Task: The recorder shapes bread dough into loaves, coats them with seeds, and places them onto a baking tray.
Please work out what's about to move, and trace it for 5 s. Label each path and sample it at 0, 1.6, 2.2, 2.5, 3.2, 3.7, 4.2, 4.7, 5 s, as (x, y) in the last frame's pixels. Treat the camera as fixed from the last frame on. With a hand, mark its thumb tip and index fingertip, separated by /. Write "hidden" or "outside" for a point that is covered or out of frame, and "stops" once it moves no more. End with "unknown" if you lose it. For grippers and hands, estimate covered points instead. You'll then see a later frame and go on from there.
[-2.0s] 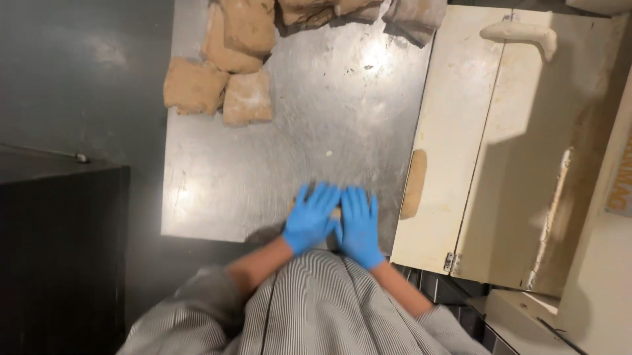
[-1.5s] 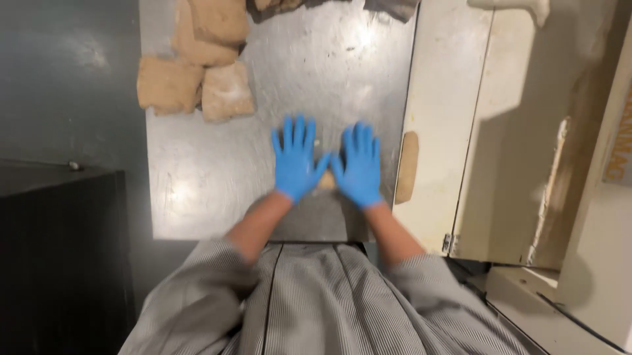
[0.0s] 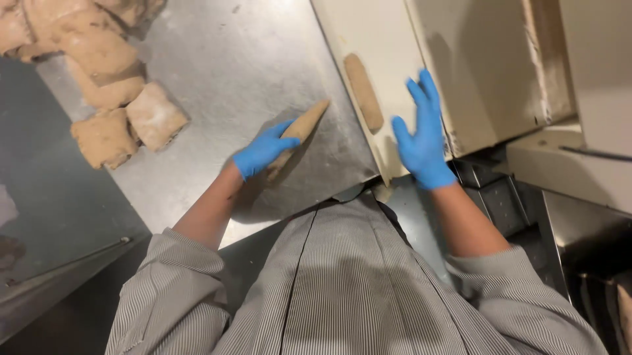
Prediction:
tapered dough loaf: (297, 136) hidden outside outside outside outside outside outside outside
right hand: (393, 118)/(411, 81) outside outside outside (607, 263)/outside (592, 221)/(599, 217) (604, 350)/outside outside outside

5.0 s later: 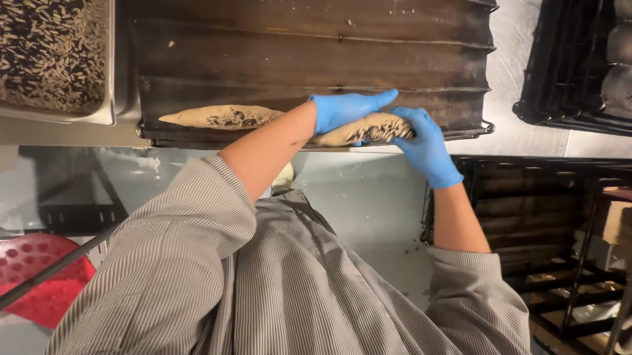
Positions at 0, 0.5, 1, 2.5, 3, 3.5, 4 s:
tapered dough loaf: (365, 130) (361, 111) (333, 178) hidden hidden hidden hidden
left hand: (391, 97)/(389, 130) (338, 128)/(340, 100) (153, 283)/(148, 266) outside outside outside outside
right hand: (390, 140)/(393, 110) (371, 141)/(380, 99) (207, 191)/(207, 189) outside outside outside outside

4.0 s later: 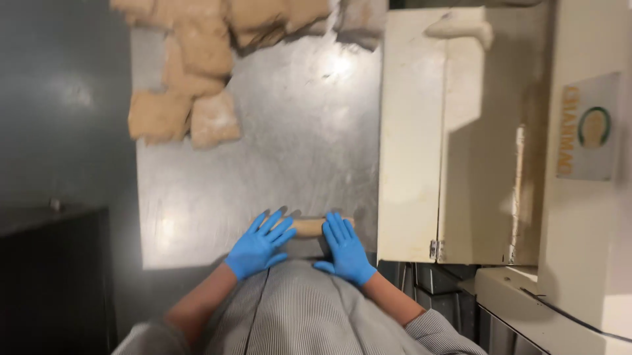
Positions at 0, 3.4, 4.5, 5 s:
tapered dough loaf: (309, 227) hidden outside outside
right hand: (313, 253)/(326, 211) outside outside outside

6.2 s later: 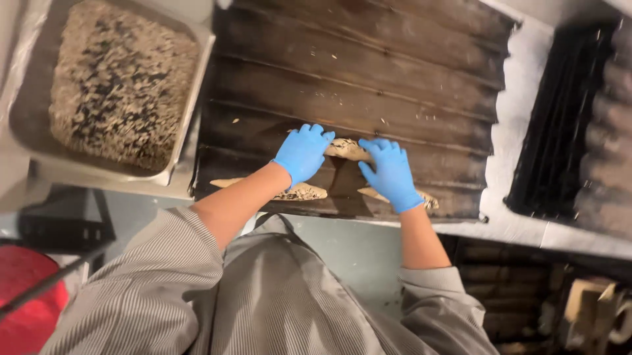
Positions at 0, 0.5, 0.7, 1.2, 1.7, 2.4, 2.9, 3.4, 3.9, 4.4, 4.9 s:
tapered dough loaf: (345, 149) (374, 101) (374, 101) (374, 101) (374, 101) (374, 101) (374, 101) (374, 101) (374, 101) hidden hidden
left hand: (320, 155)/(329, 136) (119, 286)/(98, 270) outside outside outside outside outside outside outside outside outside
right hand: (363, 167)/(363, 140) (368, 120)/(368, 107) (304, 108)/(307, 107) outside outside outside outside outside outside unknown

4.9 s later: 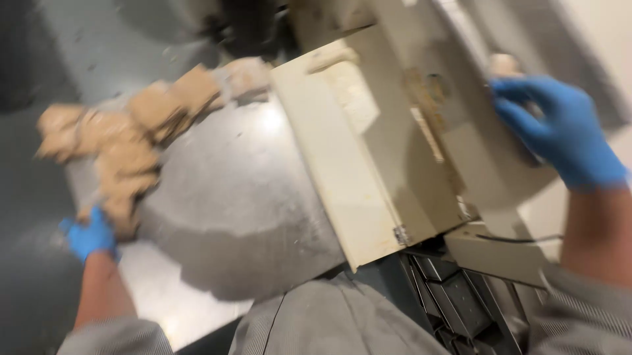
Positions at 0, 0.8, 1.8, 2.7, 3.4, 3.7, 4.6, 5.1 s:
square brown dough piece: (107, 221) (309, 237) (401, 311) (391, 279) (522, 193) (531, 56) hidden hidden
rounded floury dough piece: hidden (166, 237) (166, 237) (166, 237) (166, 237) (166, 237) (145, 220) (347, 272)
left hand: (104, 206)/(77, 219) (300, 214)/(286, 190) (361, 252)/(368, 218) (355, 252)/(354, 239) (293, 241)/(288, 215) (176, 232)/(164, 225) (130, 216)/(104, 222) (269, 220)/(263, 209)
right hand: (497, 110)/(501, 95) (340, 213)/(331, 202) (364, 263)/(365, 255) (374, 268)/(379, 261) (474, 166)/(469, 160) (537, 40)/(540, 44) (395, 239)/(392, 229) (327, 219)/(320, 212)

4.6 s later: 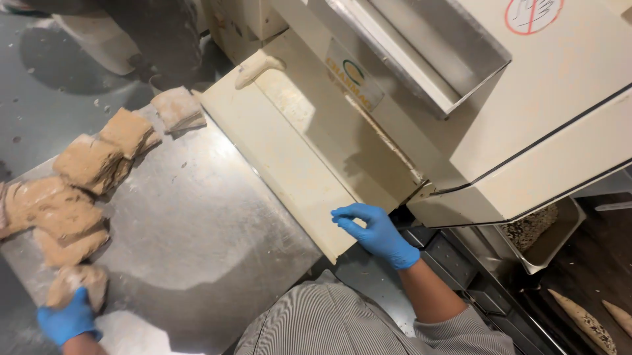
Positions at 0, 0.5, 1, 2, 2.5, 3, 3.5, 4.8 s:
flour-dusted dough piece: hidden hidden hidden (220, 259) (220, 259) (220, 259) (220, 259) (148, 208)
rounded floury dough piece: (78, 289) (186, 296) (242, 305) (291, 294) (277, 252) (288, 299) (400, 36) hidden
left hand: (89, 284)/(63, 299) (217, 243)/(210, 234) (253, 237)/(259, 231) (309, 276)/(305, 238) (290, 236)/(273, 207) (309, 273)/(304, 258) (224, 286)/(203, 259) (173, 191)/(159, 188)
right hand: (342, 221)/(337, 212) (275, 222)/(269, 217) (286, 222)/(282, 218) (310, 236)/(294, 205) (312, 221)/(304, 209) (305, 285)/(308, 247) (410, 27)/(408, 27) (207, 198)/(215, 181)

